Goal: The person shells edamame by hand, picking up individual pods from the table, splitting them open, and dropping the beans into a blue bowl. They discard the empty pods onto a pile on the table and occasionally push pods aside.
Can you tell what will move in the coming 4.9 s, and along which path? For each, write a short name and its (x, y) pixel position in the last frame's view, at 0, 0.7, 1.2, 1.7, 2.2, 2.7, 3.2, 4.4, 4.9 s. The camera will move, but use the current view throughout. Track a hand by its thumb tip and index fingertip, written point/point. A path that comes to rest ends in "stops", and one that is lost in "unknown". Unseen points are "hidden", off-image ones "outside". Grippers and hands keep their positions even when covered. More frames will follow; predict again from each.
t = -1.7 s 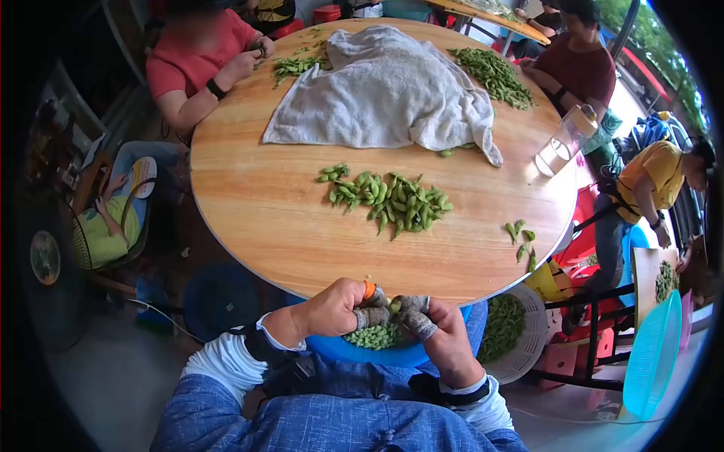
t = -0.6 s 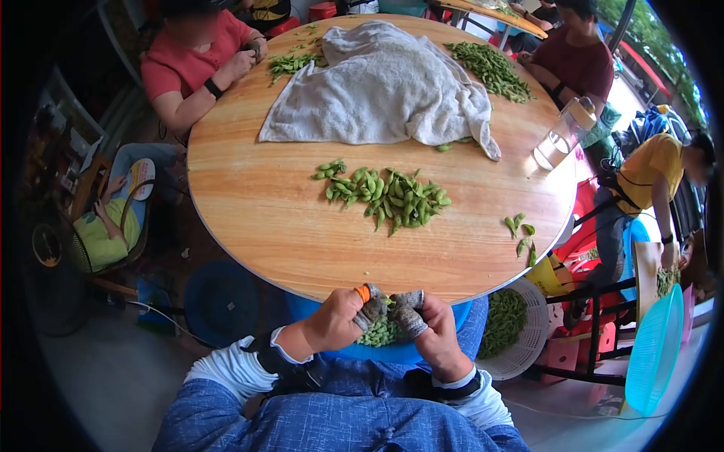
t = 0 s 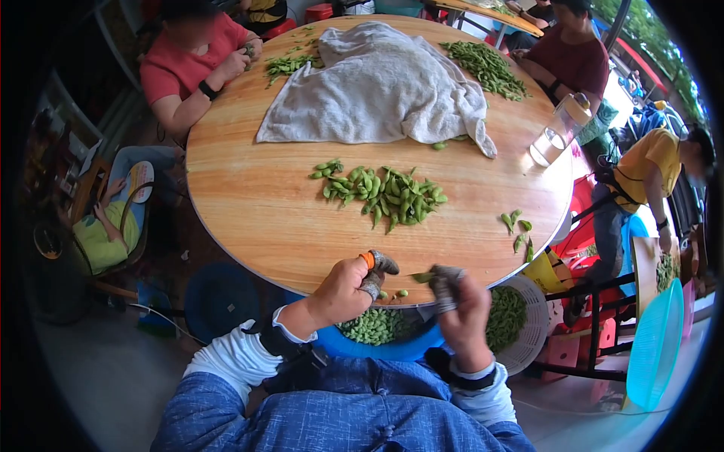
green edamame pod: hidden hidden (315, 188) (384, 255) (395, 292) (400, 291) (400, 297) (399, 292) (397, 292)
left hand: (374, 281)/(391, 274) (319, 190)/(319, 180) (318, 192)/(315, 185) (380, 261)/(376, 244) (380, 297)/(381, 294) (375, 304)/(382, 289) (365, 310)/(379, 295) (387, 300)/(391, 299) (390, 307)/(384, 296)
right hand: (435, 282)/(436, 273) (527, 304)/(526, 303) (476, 294)/(476, 282) (384, 277)/(385, 262) (416, 302)/(408, 282) (417, 297)/(407, 291) (415, 300)/(405, 294) (416, 301)/(406, 289) (402, 301)/(394, 292)

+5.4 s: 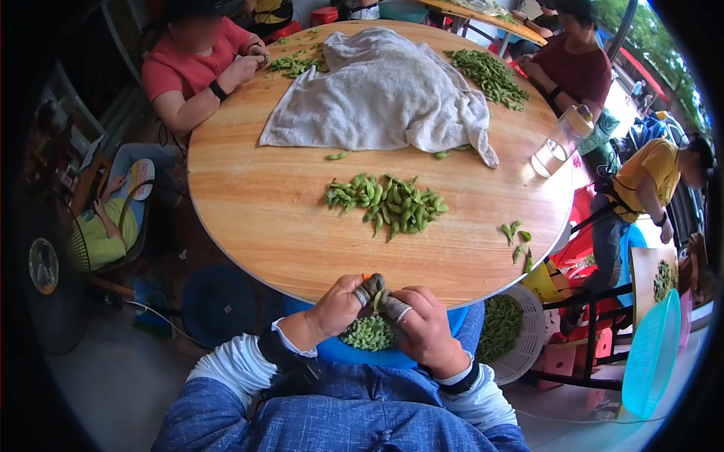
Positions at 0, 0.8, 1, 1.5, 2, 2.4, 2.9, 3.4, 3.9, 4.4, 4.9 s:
green edamame pod: (379, 299) (473, 280) hidden hidden hidden hidden hidden hidden hidden hidden hidden
green edamame pod: (337, 156) (337, 156) (337, 156) (334, 164) (385, 299) (383, 308) (387, 306) (377, 305) (376, 302) (372, 295) (374, 285)
left hand: (378, 283)/(384, 295) (379, 311)/(381, 302) (326, 201)/(326, 194) (334, 173)/(332, 169) (368, 311)/(373, 299) (371, 323)/(371, 308) (368, 309)/(377, 306) (372, 318)/(370, 302) (369, 314)/(369, 309) (364, 288)/(372, 298) (368, 284)/(376, 292)
right hand: (395, 311)/(389, 301) (484, 285)/(484, 274) (539, 304)/(539, 298) (478, 304)/(474, 293) (399, 305)/(386, 299) (396, 309)/(387, 304) (401, 313)/(390, 303) (391, 306)/(381, 300) (383, 316)/(376, 304) (381, 316)/(380, 304) (385, 300)/(385, 286)

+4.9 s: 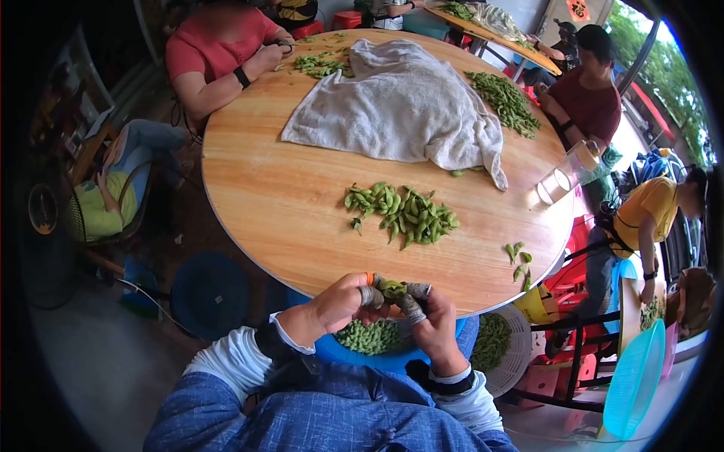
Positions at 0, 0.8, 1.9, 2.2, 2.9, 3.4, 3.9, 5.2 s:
green edamame pod: (393, 289) (480, 286) hidden hidden hidden hidden hidden hidden
green edamame pod: hidden hidden (371, 204) (407, 295) (413, 300) (411, 299) (413, 301) hidden
left hand: (386, 288)/(393, 295) (406, 296)/(417, 289) (359, 194)/(362, 193) (400, 294)/(404, 287) (401, 299)/(401, 303) (399, 313)/(403, 298) (401, 301)/(406, 302) (334, 195)/(339, 179)
right hand: (400, 304)/(401, 291) (483, 294)/(484, 284) (441, 307)/(439, 291) (418, 295)/(414, 282) (420, 308)/(411, 303) (416, 305)/(411, 301) (418, 311)/(415, 302) (473, 313)/(475, 298)

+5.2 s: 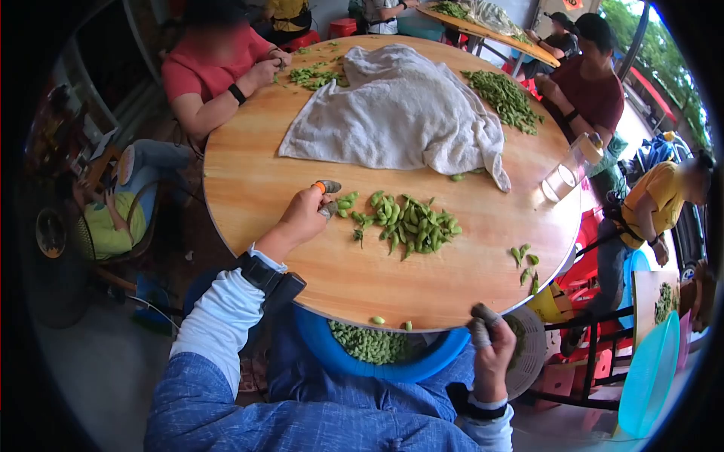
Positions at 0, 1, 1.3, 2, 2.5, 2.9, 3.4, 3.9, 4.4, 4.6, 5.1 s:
green edamame pod: (340, 211) (413, 300) (415, 308) (416, 309) (408, 305) (410, 313) (411, 312) (410, 317) (433, 301) (513, 303) hidden
left hand: (331, 208)/(335, 192) (405, 303)/(406, 297) (407, 306)/(408, 295) (408, 311)/(405, 297) (403, 305)/(400, 310) (407, 311)/(400, 315) (406, 319)/(401, 315) (397, 320)/(403, 314) (397, 301)/(411, 292) (412, 325)/(423, 312) (344, 205)/(343, 193)
right hand: (476, 322)/(478, 307) (413, 317)/(407, 306) (427, 321)/(413, 316) (420, 318)/(411, 312) (422, 316)/(411, 315) (422, 319)/(410, 322) (416, 319)/(410, 316) (416, 326)/(411, 319) (440, 307)/(442, 301) (518, 309)/(517, 303) (530, 327)/(531, 318)

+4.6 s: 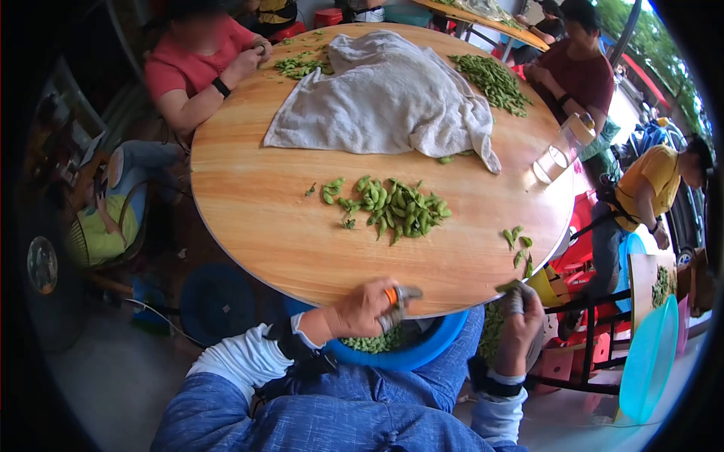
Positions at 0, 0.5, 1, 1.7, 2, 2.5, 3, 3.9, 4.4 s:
green edamame pod: hidden (330, 187) (324, 184) (409, 299) (406, 302) (404, 309) (398, 307) (385, 306) hidden
left hand: (403, 311)/(414, 298) (329, 192)/(328, 179) (338, 191)/(335, 181) (398, 298)/(399, 311) (393, 305)/(396, 315) (394, 313)/(392, 319) (394, 317)/(389, 306) (388, 308)/(389, 316) (371, 323)/(377, 318)
right hand: (513, 293)/(511, 287) (525, 311)/(527, 302) (447, 305)/(448, 286) (424, 307)/(420, 285) (417, 316)/(406, 303) (417, 318)/(405, 308) (413, 309)/(404, 303) (404, 327)/(398, 309) (527, 309)/(537, 293)

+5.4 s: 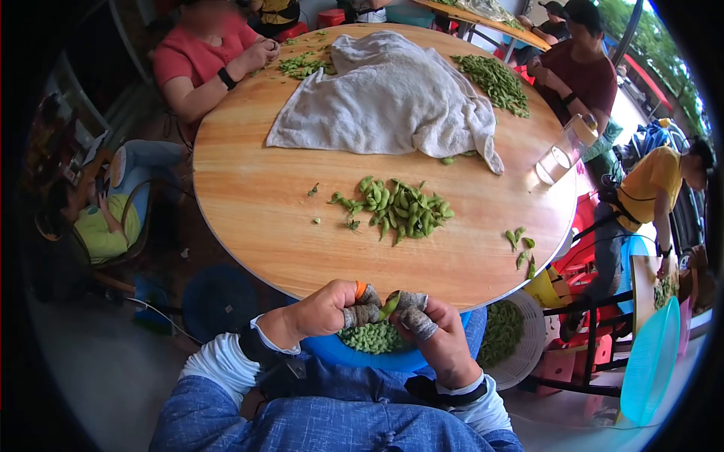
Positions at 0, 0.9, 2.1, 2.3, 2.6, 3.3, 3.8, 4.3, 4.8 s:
green edamame pod: hidden hidden hidden hidden hidden hidden (394, 256) (406, 301) (407, 301)
left hand: (376, 313)/(378, 315) (381, 324)/(381, 314) (382, 311)/(383, 316) (376, 309)/(380, 315) (374, 319)/(390, 310) (373, 196)/(368, 192) (393, 267)/(391, 254) (396, 314)/(403, 309) (403, 315)/(402, 315)
right hand: (407, 312)/(393, 303) (403, 310)/(396, 304) (396, 324)/(395, 311) (393, 329)/(391, 315) (394, 325)/(392, 312) (512, 314)/(515, 302) (435, 295)/(428, 279) (419, 306)/(413, 293) (418, 317)/(412, 300)

